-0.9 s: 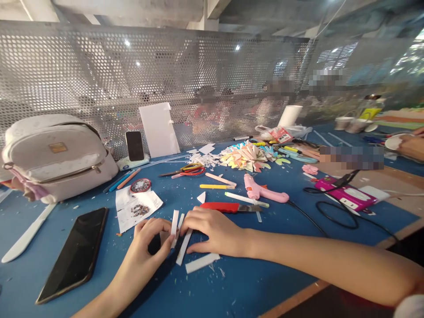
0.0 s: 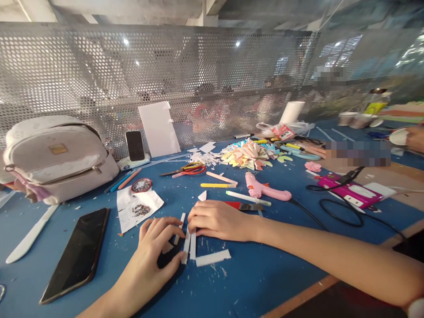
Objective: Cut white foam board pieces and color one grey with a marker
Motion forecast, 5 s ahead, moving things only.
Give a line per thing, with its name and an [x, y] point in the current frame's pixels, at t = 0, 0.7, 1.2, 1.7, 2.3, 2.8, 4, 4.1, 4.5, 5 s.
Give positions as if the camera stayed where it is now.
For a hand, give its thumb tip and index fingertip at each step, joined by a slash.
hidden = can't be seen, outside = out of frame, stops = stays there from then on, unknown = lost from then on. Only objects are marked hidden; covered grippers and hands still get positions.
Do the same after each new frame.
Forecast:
narrow white foam strip: [186, 246] [185, 243] [182, 241] [185, 243] [181, 242] [181, 242] [182, 240] [182, 240] [183, 238] [191, 249]
white foam strip: [193, 245] [192, 243] [188, 243] [189, 243] [190, 245] [189, 246] [192, 241] [192, 241] [192, 241] [193, 257]
wider foam board strip: [213, 258] [213, 258] [213, 258] [213, 258] [213, 258] [213, 258] [213, 258] [210, 252] [206, 242] [202, 226]
left hand: [178, 246]/[184, 239] [187, 252]/[187, 239] [177, 242]/[187, 231] [177, 241]/[184, 234] [169, 228]/[171, 232] [173, 231]/[178, 229] [158, 224]/[169, 226] [165, 229]/[173, 228] [178, 248]/[184, 244] [174, 244]/[185, 247]
right hand: [194, 237]/[191, 233] [193, 240]/[189, 232] [192, 236]/[185, 231] [192, 240]/[183, 233] [195, 239]/[192, 236] [194, 238]/[191, 237] [208, 276]/[206, 251] [205, 265]/[208, 251] [202, 251]/[203, 243] [198, 227]/[191, 214]

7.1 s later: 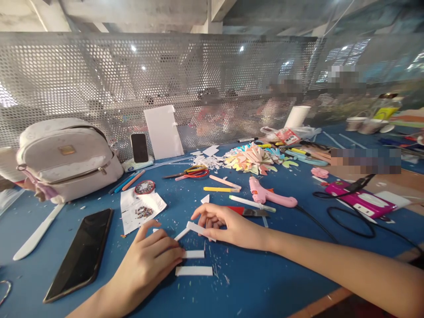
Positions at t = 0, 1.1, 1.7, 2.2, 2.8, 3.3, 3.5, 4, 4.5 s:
narrow white foam strip: [192, 254] [193, 244] [182, 241] stops
white foam strip: [194, 270] [196, 256] [189, 245] stops
wider foam board strip: [201, 231] [199, 227] [202, 266] stops
grey marker: [121, 183] [121, 183] [121, 183] [121, 183] hidden hidden hidden [130, 171] [146, 172]
left hand: [180, 252]/[188, 254] [185, 255]/[186, 258] [181, 245]/[184, 240] [175, 244]/[185, 243] [134, 176]/[132, 170] [139, 175]/[136, 170] [138, 176]/[134, 172] [140, 175]/[137, 171] [152, 155]/[154, 157]
right hand: [200, 233]/[193, 222] [202, 226]/[195, 224] [205, 264]/[197, 263] [206, 230]/[205, 219] [215, 206]/[211, 202] [216, 203]/[208, 200] [215, 203]/[208, 202] [215, 207]/[209, 208] [213, 209]/[204, 201]

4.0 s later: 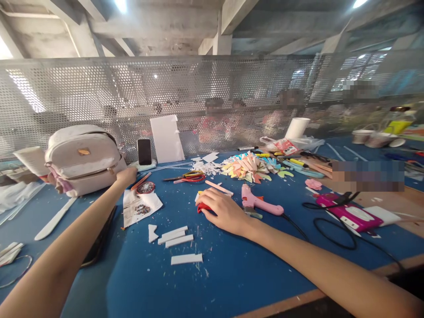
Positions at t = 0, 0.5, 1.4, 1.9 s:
grey marker: [134, 171] [146, 172] [226, 224] [229, 222]
left hand: [143, 175]/[141, 172] [153, 159]/[155, 160] [194, 234]/[182, 243] [185, 204]/[186, 205]
right hand: [204, 208]/[199, 208] [201, 209]/[193, 201] [216, 212]/[217, 226] [217, 223]/[215, 229]

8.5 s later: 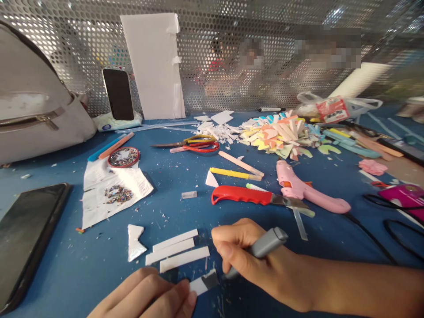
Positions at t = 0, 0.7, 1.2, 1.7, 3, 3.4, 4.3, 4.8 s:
grey marker: [257, 252] [266, 251] [258, 280] [261, 280] [258, 279] [260, 279] [258, 279] [256, 274]
right hand: [212, 241]/[244, 263] [228, 239]/[231, 259] [211, 276]/[243, 290] [212, 275]/[247, 289] [212, 278]/[250, 295] [211, 276]/[250, 295] [209, 272]/[247, 296] [208, 265]/[243, 297]

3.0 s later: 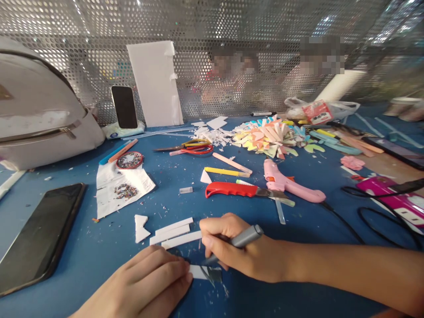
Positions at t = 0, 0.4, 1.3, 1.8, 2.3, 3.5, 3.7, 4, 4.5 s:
right hand: [201, 244]/[230, 257] [200, 242]/[229, 256] [198, 240]/[228, 259] [198, 237]/[226, 261] [197, 235]/[222, 259] [198, 234]/[222, 260] [198, 233]/[223, 260] [198, 237]/[222, 262] [197, 248]/[225, 260]

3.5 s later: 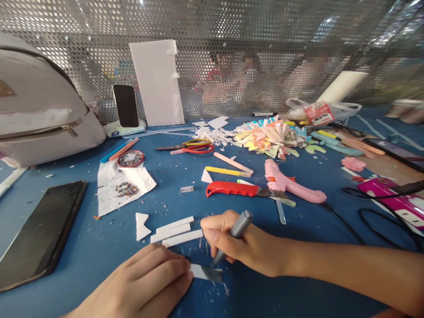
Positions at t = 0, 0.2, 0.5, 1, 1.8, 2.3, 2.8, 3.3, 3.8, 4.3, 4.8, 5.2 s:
right hand: [200, 232]/[222, 259] [200, 232]/[224, 259] [199, 235]/[223, 260] [198, 246]/[226, 259] [198, 252]/[222, 259] [199, 254]/[222, 265] [199, 248]/[220, 263] [198, 244]/[219, 262] [198, 242]/[219, 261] [199, 239]/[222, 264] [199, 238]/[223, 265] [199, 236]/[225, 268]

